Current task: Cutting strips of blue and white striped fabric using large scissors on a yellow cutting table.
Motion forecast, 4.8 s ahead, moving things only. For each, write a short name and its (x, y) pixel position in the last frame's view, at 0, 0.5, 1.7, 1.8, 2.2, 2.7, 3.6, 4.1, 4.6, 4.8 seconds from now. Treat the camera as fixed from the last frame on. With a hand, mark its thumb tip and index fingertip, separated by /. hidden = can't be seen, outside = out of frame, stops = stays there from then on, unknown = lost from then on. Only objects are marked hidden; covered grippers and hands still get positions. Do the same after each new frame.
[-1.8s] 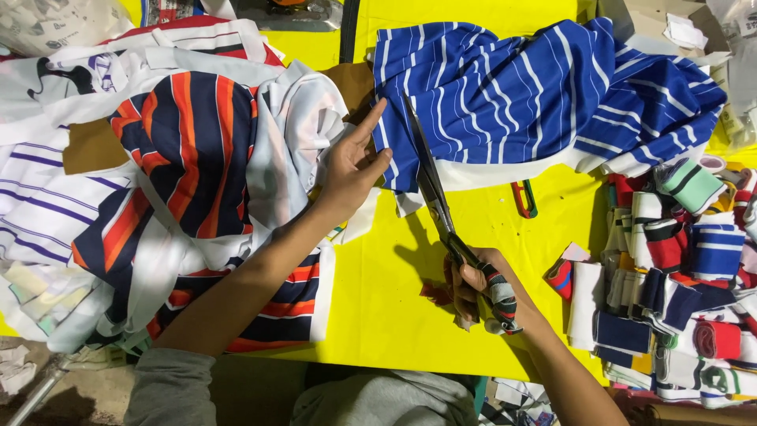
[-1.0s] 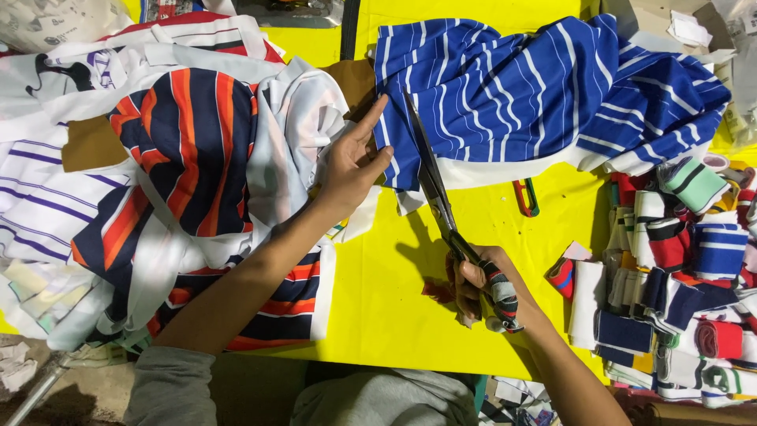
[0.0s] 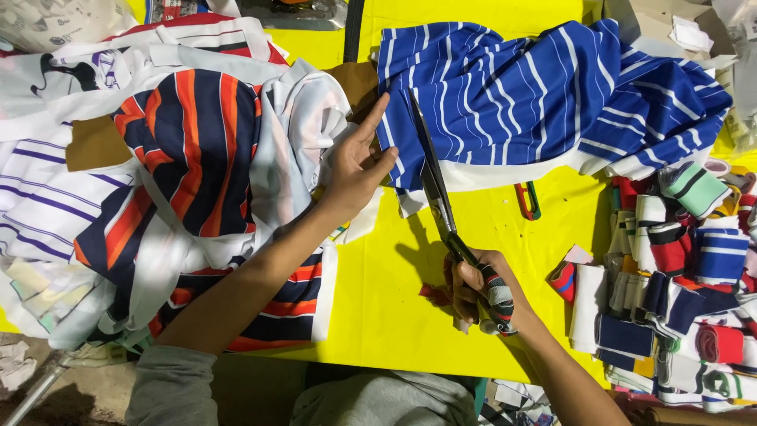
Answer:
left hand: (403, 150)/(388, 98) (404, 157)/(390, 99) (409, 162)/(394, 99) (409, 161)/(395, 99) (408, 165)/(395, 101) (407, 163)/(395, 101) (403, 149)/(387, 99) (415, 157)/(394, 104) stops
right hand: (446, 271)/(450, 299) (465, 262)/(454, 287) (452, 264)/(454, 293) (453, 264)/(454, 292) (460, 262)/(454, 288) (436, 267)/(446, 297) (465, 270)/(449, 293) (457, 270)/(446, 289) (448, 271)/(445, 289) (447, 270)/(445, 291)

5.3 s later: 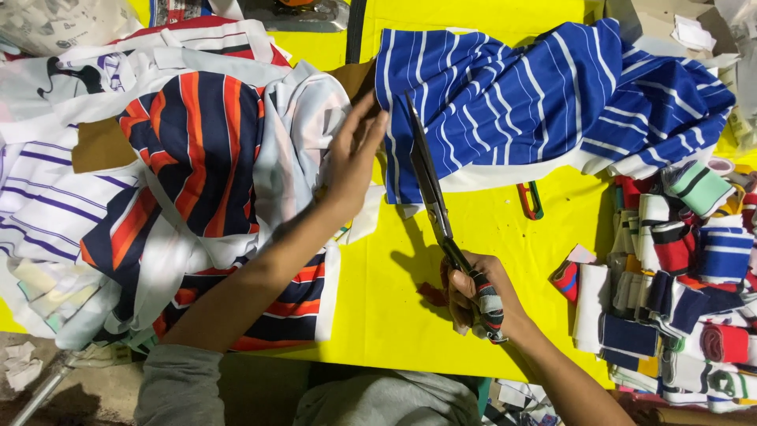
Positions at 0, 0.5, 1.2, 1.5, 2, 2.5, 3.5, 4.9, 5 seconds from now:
large scissors with cloth-wrapped handles: (441, 227) (443, 225) (449, 222) (449, 222) (451, 220) (452, 219) (486, 246) (506, 166) (503, 171)
blue fabric with white stripes: (538, 102) (537, 101) (538, 103) (540, 103) (537, 103) (538, 102) (537, 102) (549, 115) (549, 114)
left hand: (385, 117)/(372, 92) (394, 136)/(399, 102) (410, 152)/(396, 100) (408, 158)/(395, 100) (408, 157)/(395, 100) (408, 157)/(393, 98) (364, 145)/(364, 88) (417, 240)/(399, 224) (437, 174)/(416, 171)
right hand: (444, 278)/(447, 303) (461, 274)/(458, 301) (457, 270)/(454, 295) (456, 269)/(451, 292) (455, 271)/(449, 291) (454, 263)/(462, 293) (526, 290)/(508, 320) (533, 187)/(506, 225) (535, 191)/(508, 232)

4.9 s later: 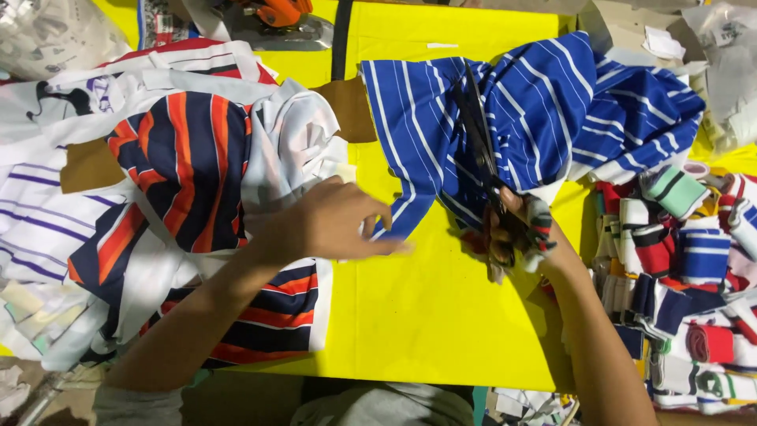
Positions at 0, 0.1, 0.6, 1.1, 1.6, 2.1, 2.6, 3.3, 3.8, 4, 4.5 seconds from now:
large scissors with cloth-wrapped handles: (488, 175) (486, 180) (495, 248) (479, 270) (449, 239) (436, 237) (445, 234) (441, 235) stops
left hand: (402, 250)/(385, 234) (419, 184)/(400, 182) (429, 160)/(387, 128) (409, 176)/(396, 153) (410, 197)/(400, 167) (405, 200)/(397, 161) (413, 204)/(394, 160) (418, 208)/(397, 164) stops
right hand: (515, 194)/(491, 233) (517, 198)/(493, 239) (548, 282)/(541, 315) (526, 311)/(529, 348) (461, 277)/(482, 322) (450, 264)/(448, 321) (455, 272)/(454, 286) (454, 272)/(459, 340) (456, 272)/(458, 321) (453, 273)/(458, 319) (445, 277)/(450, 320)

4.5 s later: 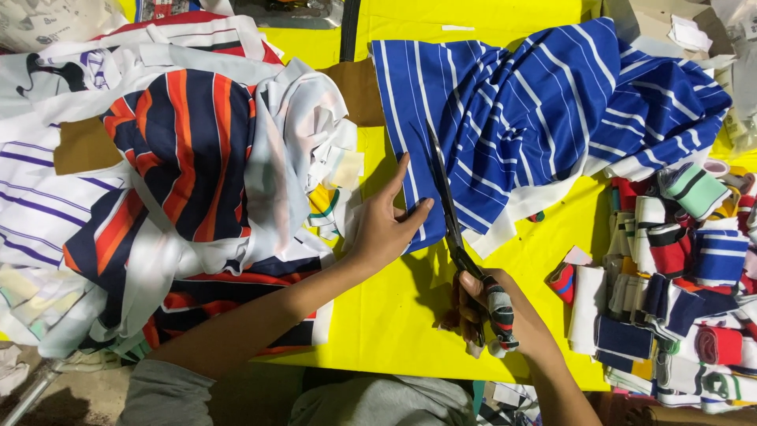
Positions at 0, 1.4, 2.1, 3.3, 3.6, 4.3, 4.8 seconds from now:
left hand: (431, 204)/(408, 153) (431, 206)/(409, 154) (427, 200)/(404, 150) (425, 187)/(409, 140) (415, 190)/(402, 137) stops
right hand: (459, 274)/(461, 317) (454, 271)/(461, 320) (452, 273)/(465, 312) (452, 258)/(458, 315) (443, 267)/(442, 310) (438, 268)/(442, 294) (444, 257)/(443, 296)

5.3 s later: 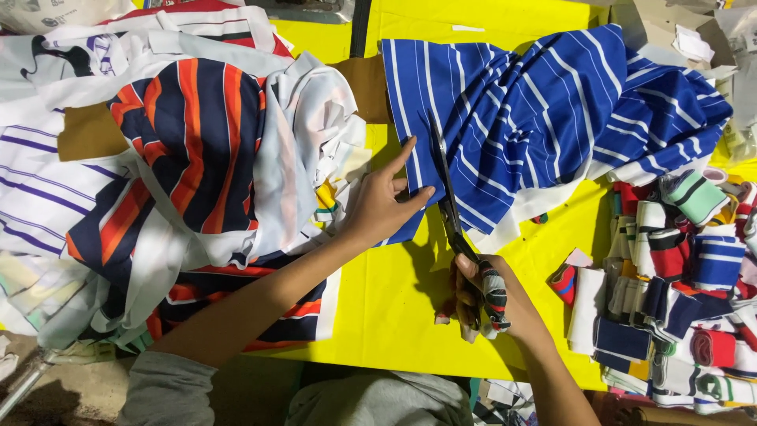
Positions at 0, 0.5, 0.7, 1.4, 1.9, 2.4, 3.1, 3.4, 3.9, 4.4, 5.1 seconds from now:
large scissors with cloth-wrapped handles: (452, 220) (452, 218) (451, 218) (450, 211) (450, 211) (450, 209) (453, 205) (456, 206) (462, 197) (466, 201) (469, 201)
left hand: (426, 188)/(414, 134) (422, 191)/(411, 135) (427, 189)/(415, 133) (429, 189)/(416, 133) (434, 191)/(415, 137) (432, 193)/(418, 135) (421, 167)/(412, 138) (422, 160)/(411, 127) (436, 147)/(419, 122) (439, 150)/(428, 117) (442, 165)/(425, 122)
right hand: (449, 255)/(448, 293) (445, 251)/(445, 289) (436, 254)/(441, 285) (451, 245)/(455, 287) (449, 242)/(456, 284) (436, 240)/(437, 267) (467, 231)/(455, 266) (460, 238)/(453, 272) (486, 223)/(469, 255) (490, 229)/(472, 264) (489, 227)/(478, 267)

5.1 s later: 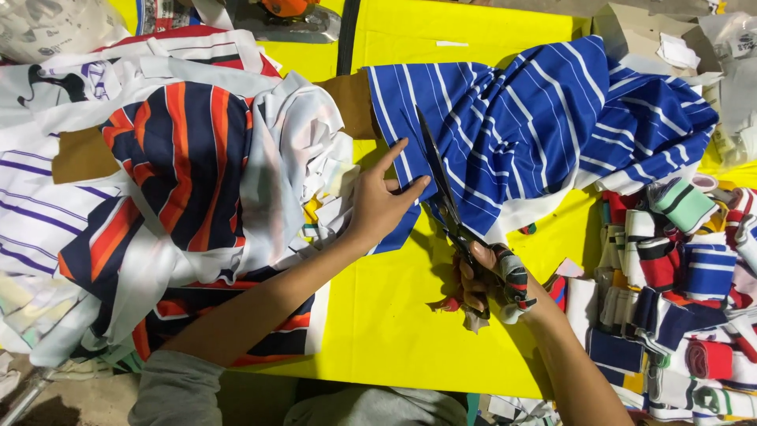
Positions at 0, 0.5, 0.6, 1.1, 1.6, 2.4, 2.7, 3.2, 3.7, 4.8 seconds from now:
right hand: (470, 241)/(461, 281) (462, 249)/(457, 283) (456, 249)/(454, 288) (454, 252)/(458, 285) (451, 245)/(451, 284) (450, 240)/(453, 279) (448, 238)/(448, 280) (452, 232)/(450, 269) (449, 230)/(450, 268) (453, 231)/(456, 269)

